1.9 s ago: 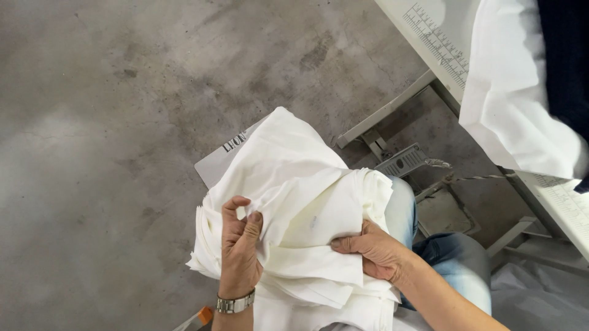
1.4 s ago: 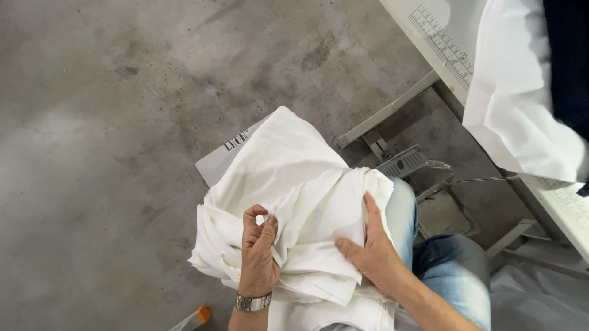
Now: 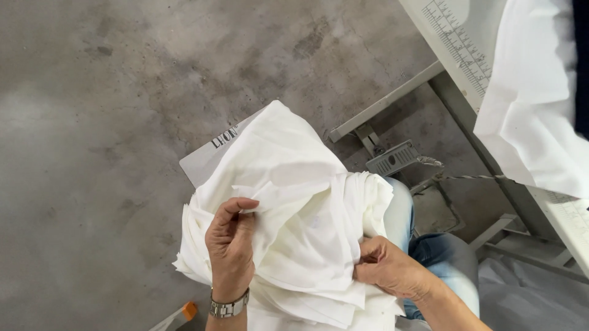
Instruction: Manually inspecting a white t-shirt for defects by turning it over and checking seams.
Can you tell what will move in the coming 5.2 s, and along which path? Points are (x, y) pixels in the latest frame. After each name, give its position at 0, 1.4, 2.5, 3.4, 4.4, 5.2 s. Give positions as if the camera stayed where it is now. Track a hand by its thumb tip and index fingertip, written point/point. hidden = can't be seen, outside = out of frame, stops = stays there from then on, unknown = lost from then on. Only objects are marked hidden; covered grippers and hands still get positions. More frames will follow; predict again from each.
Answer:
stack of white t-shirt fabric: (291, 225) (285, 207) (285, 218) (283, 216) (281, 213) (288, 197)
left hand: (249, 214)/(254, 205) (282, 226)/(283, 219) (334, 272)/(351, 274) (325, 274)/(346, 260) (329, 244)/(332, 243) (293, 213)/(297, 215)
right hand: (347, 274)/(344, 275) (318, 237)/(304, 227) (333, 223)/(314, 220) (345, 240)/(328, 211) (350, 229)/(334, 219) (324, 227)/(317, 211)

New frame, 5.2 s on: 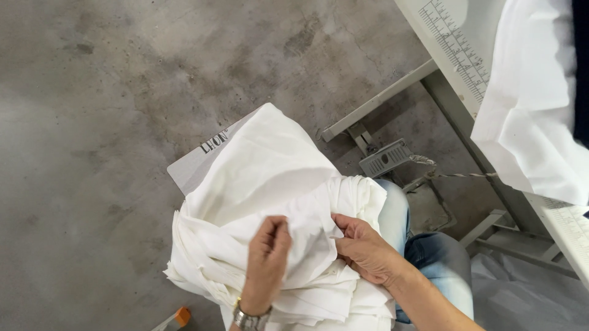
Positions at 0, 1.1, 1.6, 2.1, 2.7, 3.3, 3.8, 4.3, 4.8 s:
stack of white t-shirt fabric: (281, 210) (282, 215) (282, 215) (283, 214) (286, 211) (280, 206) (286, 208) (291, 197) (306, 227)
left hand: (286, 227)/(291, 229) (263, 200)/(270, 196) (268, 212)/(279, 211) (265, 211)/(278, 198) (262, 208)/(275, 197) (311, 238)/(309, 219) (281, 214)/(282, 205) (323, 242)/(323, 226) (335, 324)/(341, 246)
right hand: (319, 242)/(311, 223) (337, 243)/(320, 227) (321, 227)/(313, 220) (334, 235)/(338, 215) (337, 233)/(338, 211) (343, 231)/(325, 215) (324, 248)/(311, 238) (337, 266)/(369, 224) (391, 259)/(384, 274)

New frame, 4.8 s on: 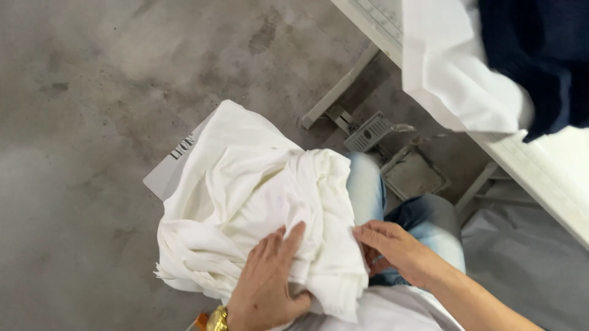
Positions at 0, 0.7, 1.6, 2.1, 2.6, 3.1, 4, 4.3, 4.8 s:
stack of white t-shirt fabric: (267, 213) (276, 219) (284, 214) (281, 216) (279, 214) (288, 197) (285, 218) stops
left hand: (308, 299)/(302, 225) (230, 228)/(212, 197) (292, 267)/(270, 227) (276, 246)/(263, 225) (252, 243)/(250, 230) (325, 233)/(283, 206) (291, 246)/(249, 203) (240, 223)/(236, 206) (254, 242)/(281, 243)
right hand: (354, 228)/(351, 244) (350, 252)/(347, 241) (337, 237)/(326, 232) (335, 250)/(326, 234) (334, 220)/(331, 227) (325, 243)/(322, 216) (329, 242)/(325, 226) (337, 243)/(328, 226) (330, 232)/(321, 225)

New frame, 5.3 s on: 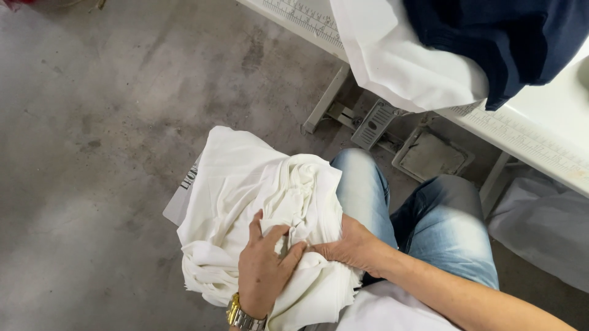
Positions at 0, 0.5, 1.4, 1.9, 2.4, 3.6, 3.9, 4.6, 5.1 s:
stack of white t-shirt fabric: (271, 219) (276, 232) (256, 227) (258, 217) (268, 248) (321, 235) (331, 225) (306, 225) (291, 227)
left hand: (301, 242)/(289, 232) (218, 246)/(201, 228) (148, 242)/(164, 235) (231, 281)/(220, 267) (346, 316)/(317, 248) unknown
right hand: (303, 246)/(308, 217) (325, 253)/(322, 235) (326, 211)/(324, 202) (280, 230)/(260, 262) (353, 274)/(334, 245) (396, 229)/(407, 211) (418, 210)/(428, 227) (352, 178)/(326, 190) (331, 184)/(308, 186)

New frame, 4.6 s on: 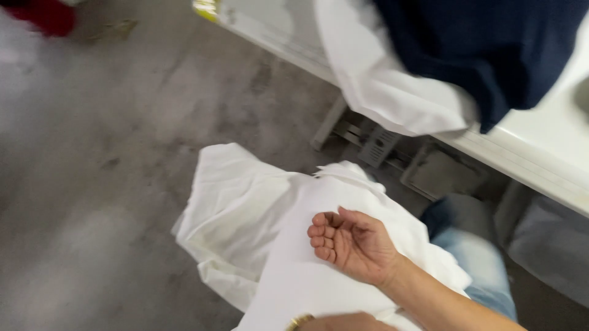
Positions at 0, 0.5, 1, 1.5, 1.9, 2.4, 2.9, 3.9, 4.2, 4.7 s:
stack of white t-shirt fabric: (299, 253) (291, 251) (312, 266) (313, 266) (313, 263) (313, 264) (311, 265) (323, 260) stops
left hand: outside/(379, 326) (226, 202)/(194, 200) (288, 261)/(270, 249) (334, 308)/(343, 289) (355, 298)/(355, 296) (346, 301)/(368, 282) (360, 318)/(358, 291) (275, 256)/(288, 245) (294, 263)/(293, 262) (256, 253)/(259, 245)
right hand: (345, 205)/(319, 216) (324, 210)/(303, 212) (344, 204)/(293, 215) (347, 253)/(333, 224) (351, 245)/(358, 236) (348, 220)/(345, 237) (362, 251)/(348, 249) (367, 226)/(363, 242) (368, 232)/(357, 228) (374, 222)/(380, 244)

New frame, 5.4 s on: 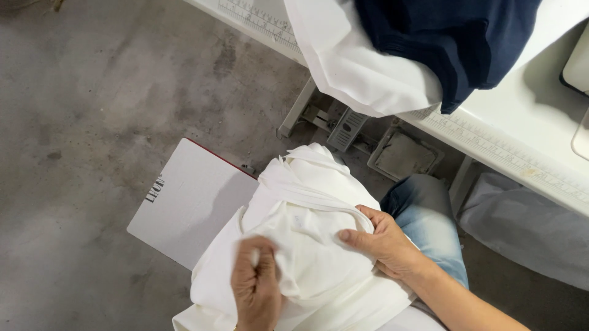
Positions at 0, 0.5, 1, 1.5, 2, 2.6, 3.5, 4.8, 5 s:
stack of white t-shirt fabric: (304, 248) (300, 239) (302, 228) (305, 249) (300, 248) (298, 247) (302, 245) (289, 239) (292, 241)
left hand: (266, 259)/(268, 254) (368, 272)/(354, 245) (331, 245)/(331, 241) (188, 196)/(189, 190) (216, 208)/(203, 209) (226, 235)/(237, 229) (252, 211)/(247, 197) (217, 193)/(200, 155) (257, 272)/(258, 224)
right hand: (341, 235)/(335, 222) (366, 254)/(362, 250) (360, 250)/(354, 242) (357, 250)/(366, 239) (358, 232)/(354, 244) (371, 205)/(344, 234) (351, 240)/(343, 232) (359, 243)/(355, 232) (362, 242)/(359, 231)

